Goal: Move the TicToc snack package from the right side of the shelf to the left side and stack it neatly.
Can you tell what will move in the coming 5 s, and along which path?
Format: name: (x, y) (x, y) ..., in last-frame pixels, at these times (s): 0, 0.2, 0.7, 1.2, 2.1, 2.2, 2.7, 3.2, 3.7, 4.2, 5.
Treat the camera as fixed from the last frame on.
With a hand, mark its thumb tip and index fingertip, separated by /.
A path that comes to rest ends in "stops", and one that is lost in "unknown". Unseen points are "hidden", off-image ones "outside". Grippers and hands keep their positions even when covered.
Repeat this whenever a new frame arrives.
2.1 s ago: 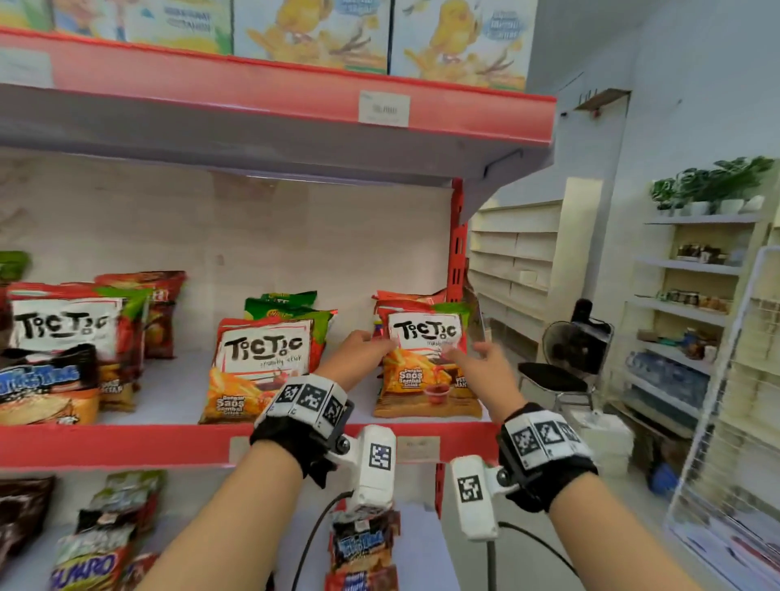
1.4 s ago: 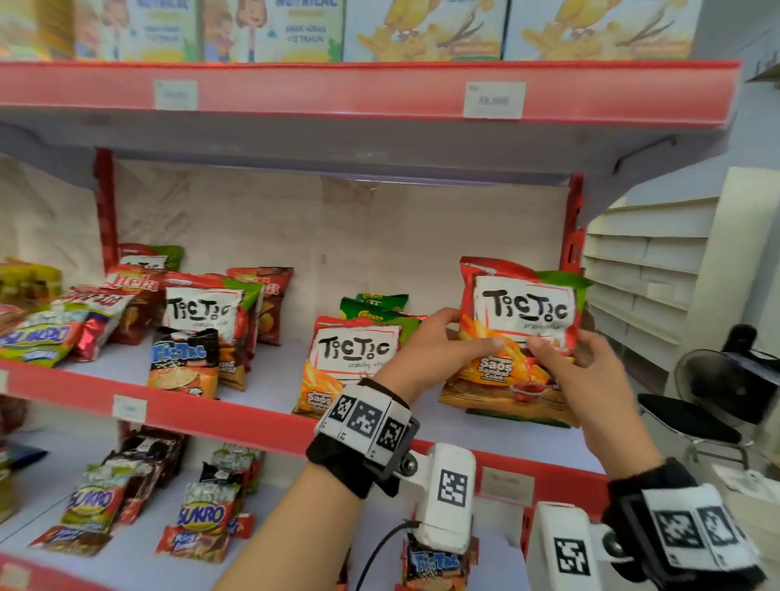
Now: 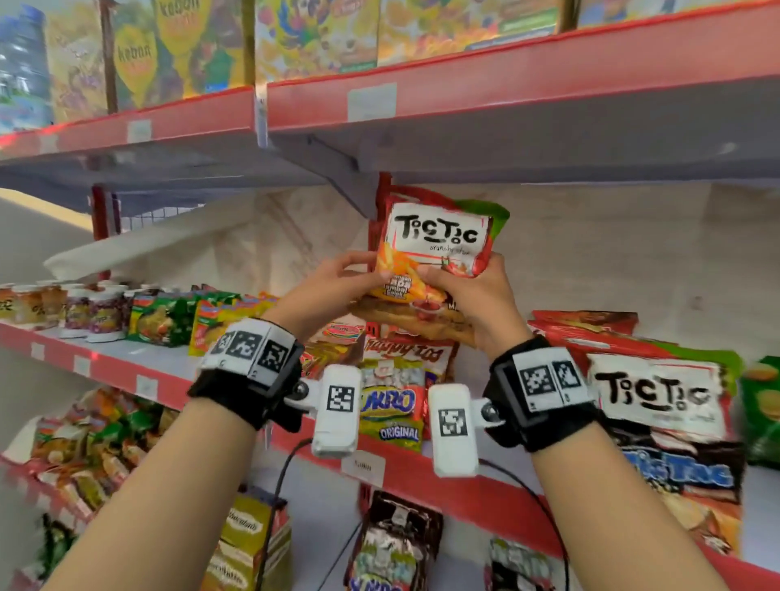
TicTic snack bag: (433, 262) (442, 249) (457, 255) (463, 252) (445, 273) (443, 280) (426, 290) (424, 290) (393, 283) stops
TicTic snack bag: (658, 408) (658, 408) (658, 408) (658, 408) (658, 408) (658, 408) (658, 408) (658, 408) (658, 408) (637, 412) (573, 230)
red Qtela snack bag: (425, 329) (425, 329) (425, 329) (425, 329) (410, 323) stops
left hand: (390, 272)/(388, 260) (369, 266)/(369, 274) (409, 320)/(397, 340) (411, 344)/(407, 353) (391, 349)/(401, 343) (392, 348)/(402, 339) (397, 328)/(403, 328) (393, 327)/(402, 325) (394, 328)/(403, 333) (396, 333)/(397, 335) (395, 338)/(399, 333)
right hand: (417, 269)/(459, 252) (431, 250)/(472, 240) (448, 259)/(490, 249) (459, 256)/(498, 247) (453, 290)/(460, 275) (449, 300)/(454, 289) (459, 333)/(446, 326) (468, 330)/(460, 327) (605, 231)/(594, 230) (669, 376)/(690, 387) (615, 212)/(604, 192)

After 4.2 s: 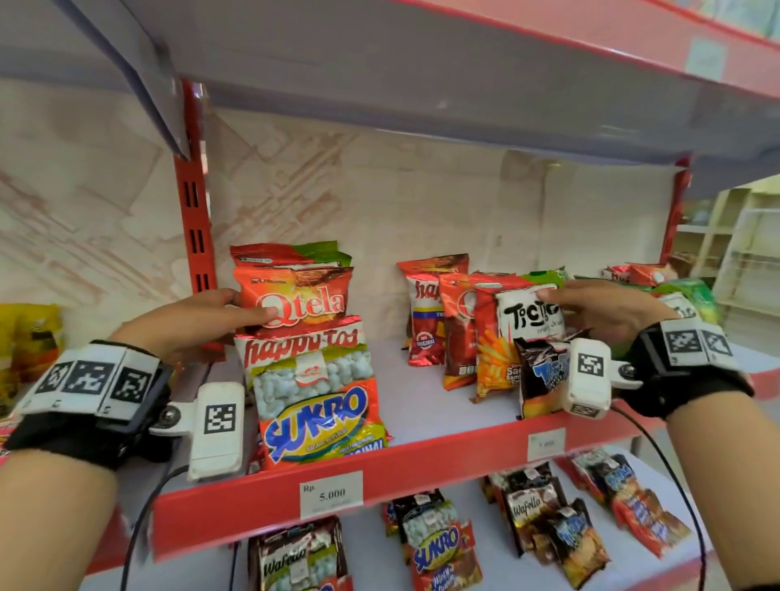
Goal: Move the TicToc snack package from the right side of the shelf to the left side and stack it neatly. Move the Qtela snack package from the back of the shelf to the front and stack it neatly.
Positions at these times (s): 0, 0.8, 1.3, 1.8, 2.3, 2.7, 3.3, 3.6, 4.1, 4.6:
TicTic snack bag: (522, 331) (493, 182) (323, 202) (325, 232) (309, 263) (306, 266) (308, 304) stops
red Qtela snack bag: (295, 299) (294, 301) (289, 296) (300, 298) (302, 298) (301, 297) (299, 297) (298, 298) (298, 297) (304, 282)
left hand: (283, 317)/(271, 319) (284, 323)/(276, 315) (276, 321)/(275, 307) (278, 323)/(280, 309) (288, 315)/(283, 315) (281, 320)/(254, 295) (292, 315)/(292, 311) (288, 315)/(290, 323) (267, 312)/(249, 290) (273, 294)/(276, 272)
right hand: (535, 299)/(536, 303) (509, 167)/(501, 147) (340, 187)/(339, 179) (343, 217)/(334, 204) (320, 272)/(312, 260) (347, 250)/(335, 274) (339, 292)/(330, 299) (340, 299)/(327, 309) (339, 276)/(339, 281) (335, 259)/(335, 258)

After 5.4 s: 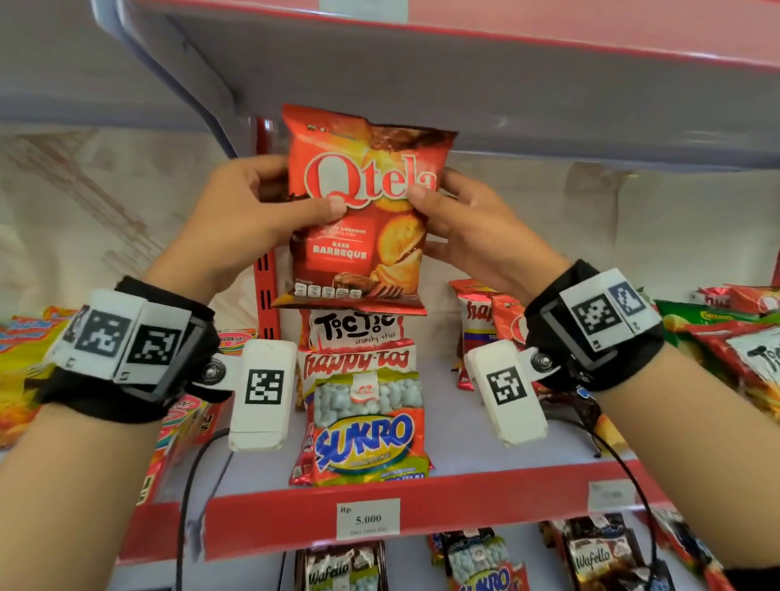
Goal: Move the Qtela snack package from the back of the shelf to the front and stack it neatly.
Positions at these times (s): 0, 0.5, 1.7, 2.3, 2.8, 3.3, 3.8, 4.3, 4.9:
red Qtela snack bag: (361, 210) (536, 221) (520, 243) (519, 252) (513, 265) (510, 276) (499, 290) stops
red Qtela snack bag: (512, 319) (512, 319) (540, 343) (548, 347) (546, 350) (547, 354) (545, 362) (538, 365) (536, 367)
left hand: (344, 206)/(340, 175) (541, 209)/(529, 195) (549, 347)/(464, 308) (551, 359)/(505, 315) (549, 366)/(498, 312) (537, 345)/(493, 313) (547, 353)/(499, 315) (545, 357)/(499, 315) (574, 356)/(502, 316)
right hand: (400, 195)/(397, 182) (567, 198)/(559, 186) (537, 231)/(535, 217) (542, 239)/(535, 228) (533, 264)/(531, 252) (535, 286)/(522, 276) (537, 306)/(519, 303) (536, 291)/(526, 293) (541, 288)/(529, 295)

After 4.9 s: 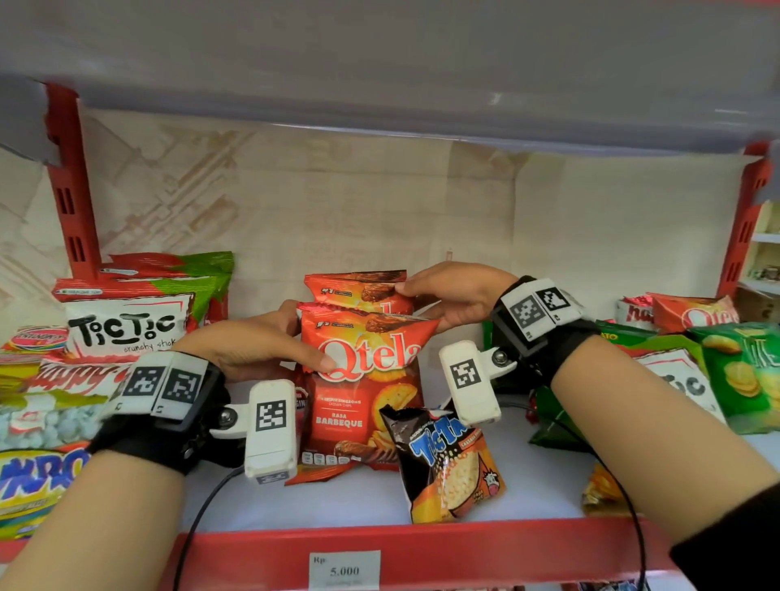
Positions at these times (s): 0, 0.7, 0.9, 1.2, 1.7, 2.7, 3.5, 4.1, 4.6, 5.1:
red Qtela snack bag: (695, 312) (695, 312) (695, 312) (695, 312) (701, 311) (693, 288) outside (720, 283) (510, 217) (443, 217)
red Qtela snack bag: (360, 388) (356, 359) (356, 359) (356, 359) (356, 359) (356, 359) (356, 359) (356, 359) (356, 359) (366, 377)
green Chitato Lite bag: (739, 372) (739, 372) (739, 372) (739, 372) (751, 378) (734, 363) (687, 358) stops
left hand: (340, 383)/(337, 324) (366, 282)/(352, 228) (600, 300)/(539, 244) outside (690, 292)/(646, 300) (693, 280)/(658, 262) outside/(764, 205) (699, 214)/(631, 184) (369, 304)/(316, 275) (390, 367)/(321, 336)
right hand: (392, 292)/(391, 299) (511, 221)/(502, 227) (632, 209)/(624, 218) (772, 257)/(770, 260) (744, 345)/(730, 347) (741, 348)/(731, 337) (732, 272)/(729, 260) (765, 223)/(634, 211) (503, 196)/(523, 170) (437, 210)/(449, 187)

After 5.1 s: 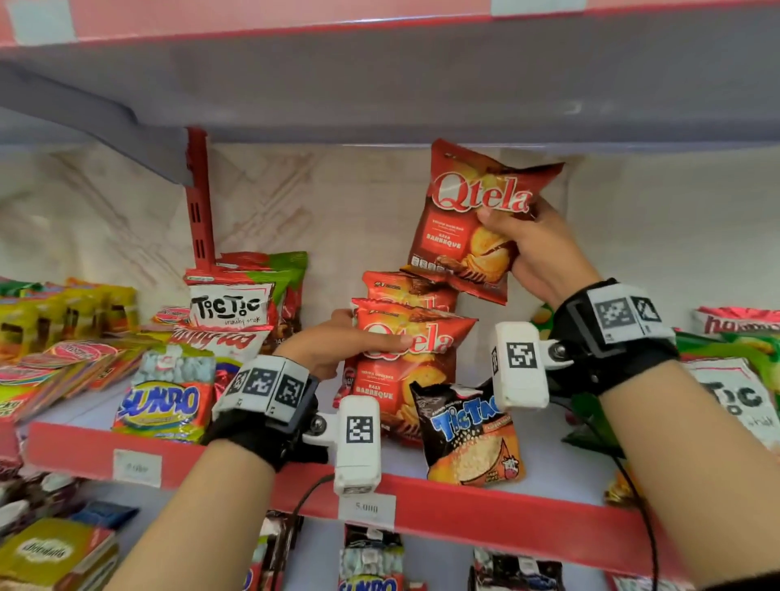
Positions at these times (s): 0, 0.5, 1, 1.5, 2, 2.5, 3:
red Qtela snack bag: (478, 219) (437, 231) (420, 258) (421, 281) (409, 287) (396, 294) (404, 298)
red Qtela snack bag: (408, 363) (405, 368) (403, 371) (403, 376) (402, 377) stops
left hand: (421, 350)/(372, 325) (406, 357)/(376, 319) (404, 368)/(406, 329) (403, 372)/(410, 339) (399, 371)/(412, 344) (402, 380)/(412, 343) (396, 361)/(359, 299)
right hand: (475, 213)/(491, 193) (439, 225)/(450, 202) (422, 270)/(424, 250) (424, 311)/(424, 298) (428, 280)/(431, 281) (416, 310)/(422, 309) (470, 291)/(467, 292)

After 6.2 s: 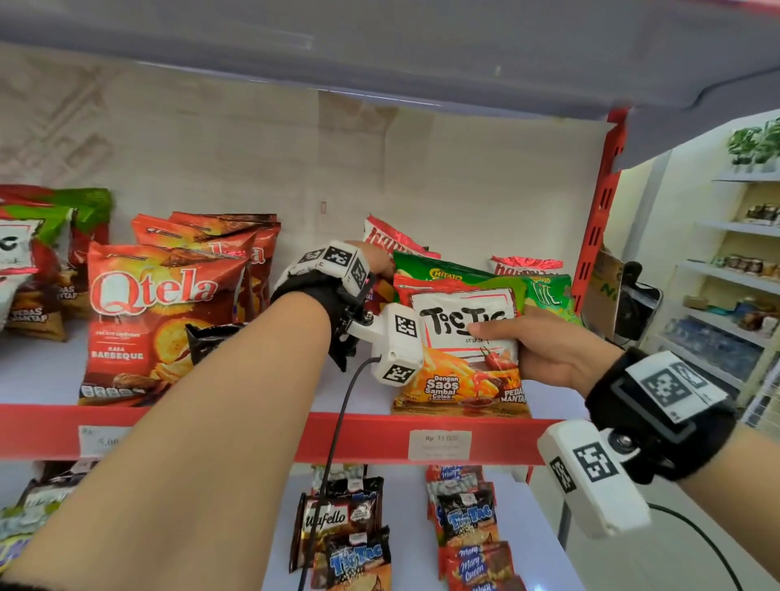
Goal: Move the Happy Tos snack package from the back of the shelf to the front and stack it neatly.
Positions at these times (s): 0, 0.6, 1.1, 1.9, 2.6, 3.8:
Happy Tos chips bag: (395, 244) (333, 177) (400, 167) (643, 221) (609, 214) (546, 271)
green Chitato Lite bag: (548, 296) (548, 296) (548, 296) (548, 296) (546, 321) (563, 322)
left hand: (393, 259)/(382, 267) (331, 172)/(306, 164) (398, 150)/(379, 148) (631, 214)/(605, 207) (545, 316)/(507, 318) (545, 335)/(528, 319)
right hand: (467, 338)/(463, 322) (421, 324)/(424, 316) (480, 226)/(484, 224) (667, 217)/(633, 196) (615, 216)/(613, 201) (557, 311)/(546, 302)

